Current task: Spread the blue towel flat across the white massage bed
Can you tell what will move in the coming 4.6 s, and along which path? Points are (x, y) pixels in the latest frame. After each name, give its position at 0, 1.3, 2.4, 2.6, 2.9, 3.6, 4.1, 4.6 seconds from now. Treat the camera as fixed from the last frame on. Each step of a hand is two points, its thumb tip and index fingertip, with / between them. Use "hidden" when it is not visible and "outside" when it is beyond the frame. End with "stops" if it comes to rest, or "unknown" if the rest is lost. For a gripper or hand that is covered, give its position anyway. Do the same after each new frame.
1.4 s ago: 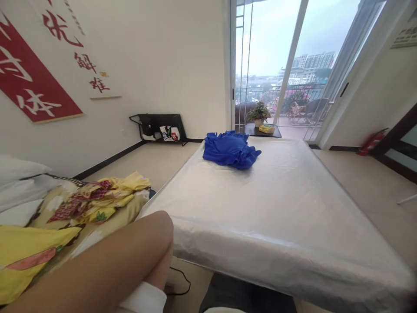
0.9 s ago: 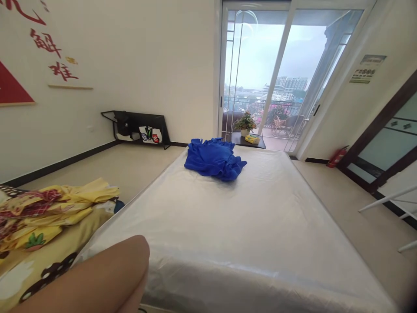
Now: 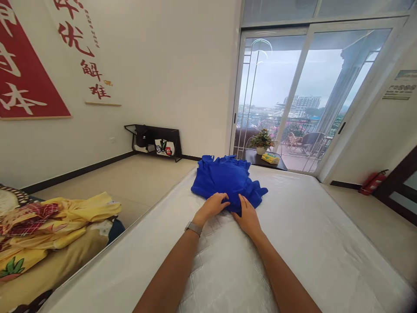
blue towel: (229, 193) outside outside outside outside (313, 304) (256, 274) (260, 279)
right hand: (234, 211)/(238, 195) outside/(269, 306) unknown

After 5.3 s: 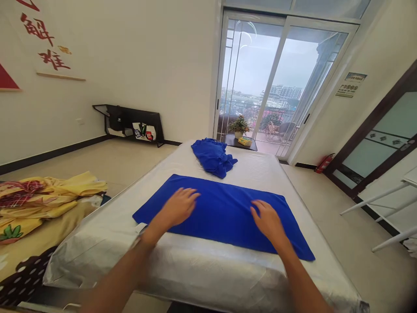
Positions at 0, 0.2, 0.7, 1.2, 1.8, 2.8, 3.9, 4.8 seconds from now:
left hand: (192, 203)/(199, 195) (225, 193)/(227, 188) (197, 184)/(199, 178) (184, 181)/(184, 175) (185, 179)/(184, 174) (185, 181)/(185, 175) (205, 182)/(203, 175) (184, 180)/(179, 173)
right hand: (254, 208)/(252, 203) (227, 193)/(229, 187) (266, 197)/(272, 193) (276, 199)/(284, 196) (279, 200)/(285, 197) (234, 195)/(238, 188) (275, 201)/(278, 196) unknown

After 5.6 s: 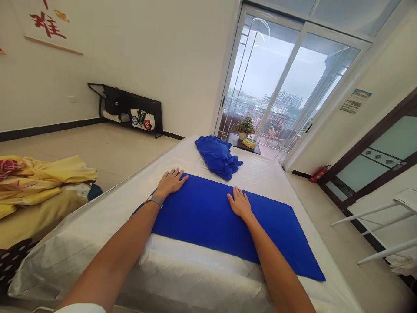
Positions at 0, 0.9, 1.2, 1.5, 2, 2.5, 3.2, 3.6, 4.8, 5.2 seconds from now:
left hand: (187, 177)/(183, 170) (199, 181)/(194, 172) (242, 201)/(237, 191) (220, 188)/(213, 179) (185, 177)/(180, 169) (186, 177)/(181, 170) (183, 175)/(180, 167) (229, 198)/(227, 188) (167, 195)/(163, 183) (165, 196)/(163, 184)

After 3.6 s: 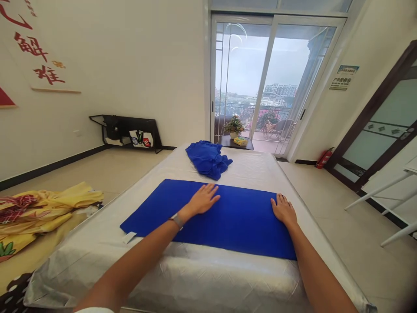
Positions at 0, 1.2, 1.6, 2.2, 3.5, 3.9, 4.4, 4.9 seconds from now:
left hand: (216, 196)/(215, 187) (158, 203)/(156, 193) (157, 204)/(156, 194) (220, 228)/(219, 209) (149, 214)/(147, 201) (146, 215)/(149, 206) (206, 213)/(207, 200) (173, 201)/(171, 191)

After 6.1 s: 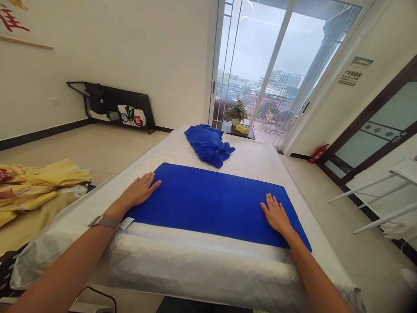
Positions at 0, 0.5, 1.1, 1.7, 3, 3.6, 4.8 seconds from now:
left hand: (158, 183)/(154, 174) (183, 178)/(178, 171) (202, 176)/(201, 169) (176, 171)/(176, 164) (229, 184)/(227, 176) (178, 168)/(171, 162) (174, 168)/(169, 161)
right hand: (261, 204)/(267, 196) (275, 208)/(282, 200) (276, 209)/(282, 201) (240, 191)/(247, 184) (274, 191)/(279, 186) stops

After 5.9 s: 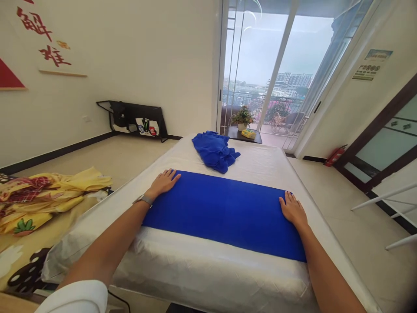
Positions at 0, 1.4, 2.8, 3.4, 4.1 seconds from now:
right hand: (281, 198)/(286, 193) (278, 196)/(286, 192) (274, 193)/(277, 190) (242, 190)/(248, 184) (278, 196)/(285, 192)

